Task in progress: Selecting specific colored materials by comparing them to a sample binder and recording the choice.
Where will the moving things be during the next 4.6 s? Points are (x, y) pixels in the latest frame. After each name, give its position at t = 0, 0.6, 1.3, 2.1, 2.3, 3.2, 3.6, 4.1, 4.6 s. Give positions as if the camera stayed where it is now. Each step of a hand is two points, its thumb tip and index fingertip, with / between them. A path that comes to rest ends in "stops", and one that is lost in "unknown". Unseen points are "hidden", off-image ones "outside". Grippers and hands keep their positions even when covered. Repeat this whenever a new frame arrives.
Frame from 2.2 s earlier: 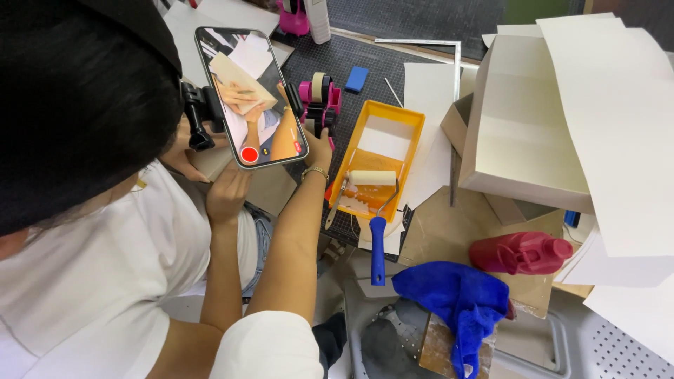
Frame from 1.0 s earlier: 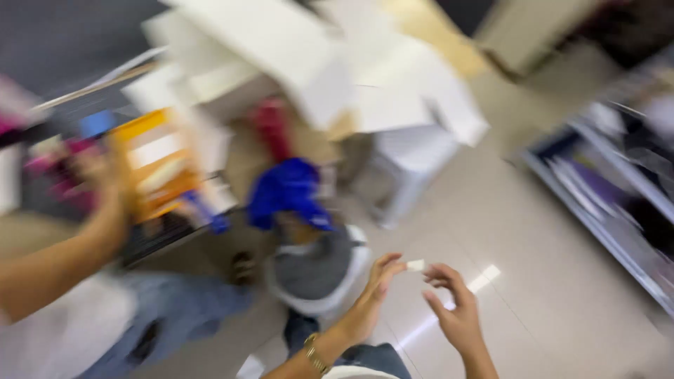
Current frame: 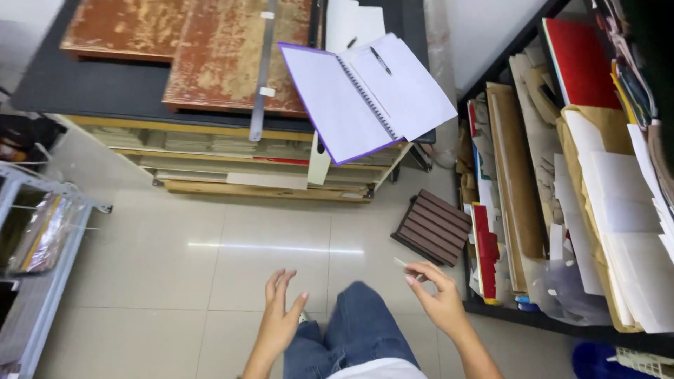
small piece of masking tape: (401, 263) (428, 84) (397, 86) (378, 84) stops
left hand: (303, 294)/(296, 273) (399, 114)/(389, 97) (395, 94)/(380, 81) (388, 91)/(378, 81) (388, 92)/(378, 81) (391, 89)/(381, 83) (394, 91)/(381, 86) (391, 85)/(381, 77) (390, 83)/(382, 80)
right hand: (408, 279)/(403, 268) (428, 95)/(431, 85) (400, 85)/(400, 84) (382, 83)/(381, 84) (381, 83)/(381, 84) (387, 86)/(379, 82) (382, 79)/(374, 75) (388, 85)/(380, 83) (385, 86)/(378, 86)

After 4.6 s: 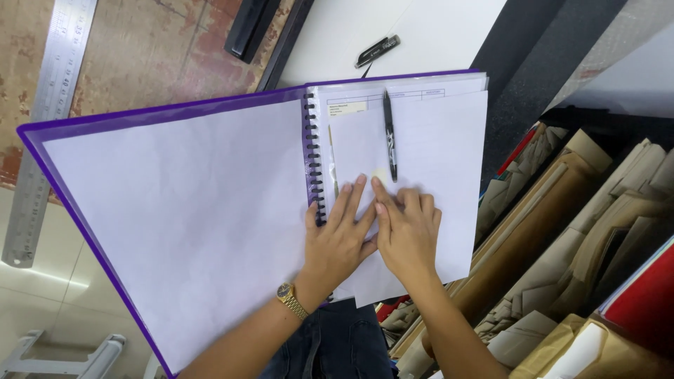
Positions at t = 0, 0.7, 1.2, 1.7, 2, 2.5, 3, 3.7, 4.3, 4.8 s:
small piece of masking tape: (379, 177) (380, 178) (380, 179) (391, 183) (447, 194) hidden hidden hidden hidden hidden
black pen: (390, 135) (390, 135) (421, 142) (486, 234) (597, 284) (318, 212) (460, 219) (424, 167) (481, 199) (484, 202)
white sheet with color swatches: (409, 195) (409, 195) (409, 195) (416, 209) (482, 227) (367, 203) (401, 201) (399, 187) stops
left hand: (384, 227)/(380, 199) (387, 229)/(380, 200) (372, 235)/(362, 192) (369, 237)/(359, 198) (381, 253)/(370, 210) (328, 239)/(325, 200) (323, 256)/(289, 191) (344, 243)/(352, 201) (342, 241)/(348, 201) (341, 244)/(339, 196)
right hand: (379, 207)/(374, 184) (378, 193)/(373, 174) (437, 167)/(444, 159) (480, 231)/(494, 230) (546, 265)/(571, 282) (306, 236)/(331, 227) (440, 226)/(428, 235) (413, 194)/(404, 209) (502, 199)/(506, 177) (493, 210)/(497, 187)

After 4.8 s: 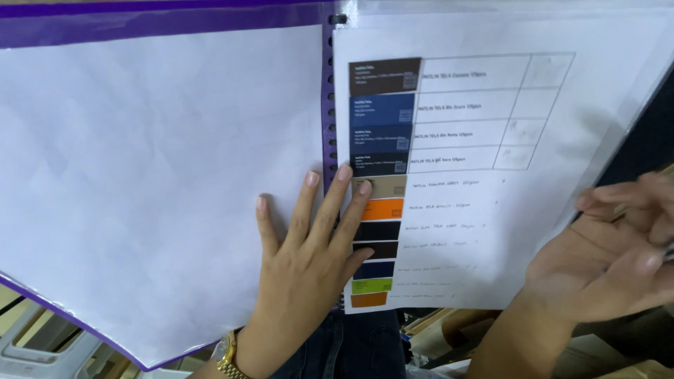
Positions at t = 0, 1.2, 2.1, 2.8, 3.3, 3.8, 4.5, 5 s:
black pen: (661, 253) (526, 196) (534, 273) hidden hidden hidden hidden hidden
left hand: (368, 246)/(367, 186) (369, 235)/(360, 188) outside unknown
right hand: (655, 251)/(670, 202) (489, 197)/(489, 192) (422, 378)/(445, 359) outside outside outside outside outside

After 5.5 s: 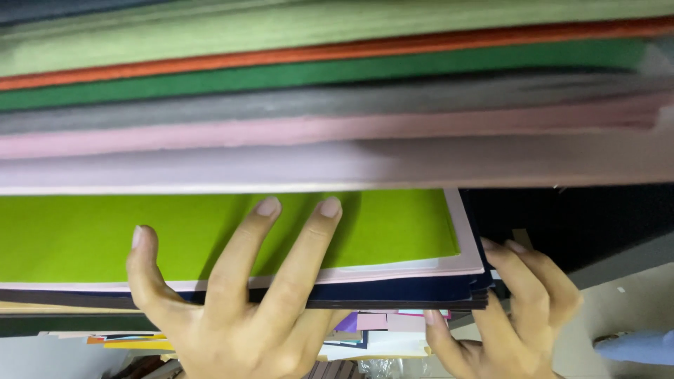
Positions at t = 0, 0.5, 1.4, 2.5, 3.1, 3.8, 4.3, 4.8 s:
left hand: (329, 267)/(328, 258) (340, 268)/(320, 294) (308, 273)/(336, 219) (388, 230)/(385, 227) (360, 230)/(381, 209) (399, 305)/(377, 211) (393, 300)/(375, 212) (398, 295)/(378, 213)
right hand: (436, 298)/(459, 284) (408, 293)/(451, 301) (427, 298)/(442, 282) (456, 301)/(453, 293) (437, 302)/(452, 286) (451, 307)/(445, 289) (455, 309)/(445, 292) (443, 302)/(447, 281)

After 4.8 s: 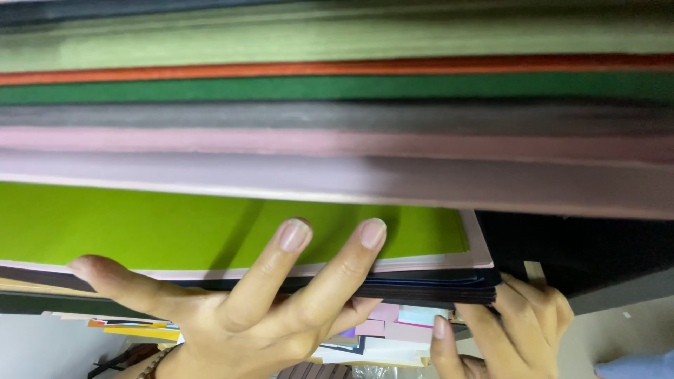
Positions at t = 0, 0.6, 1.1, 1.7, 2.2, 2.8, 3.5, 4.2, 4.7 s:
left hand: (403, 301)/(388, 218) (318, 252)/(382, 216) (347, 240)/(380, 224) (355, 246)/(385, 223) (385, 290)/(385, 217) (360, 227)/(379, 211) (362, 239)/(379, 208) (357, 247)/(382, 212) (355, 246)/(380, 212)
right hand: (446, 313)/(452, 291) (456, 326)/(452, 302) (459, 328)/(453, 300) (439, 317)/(450, 298) (410, 299)/(436, 283) (452, 313)/(450, 298) (433, 305)/(440, 285) (439, 298)/(455, 300) (442, 297)/(448, 295)

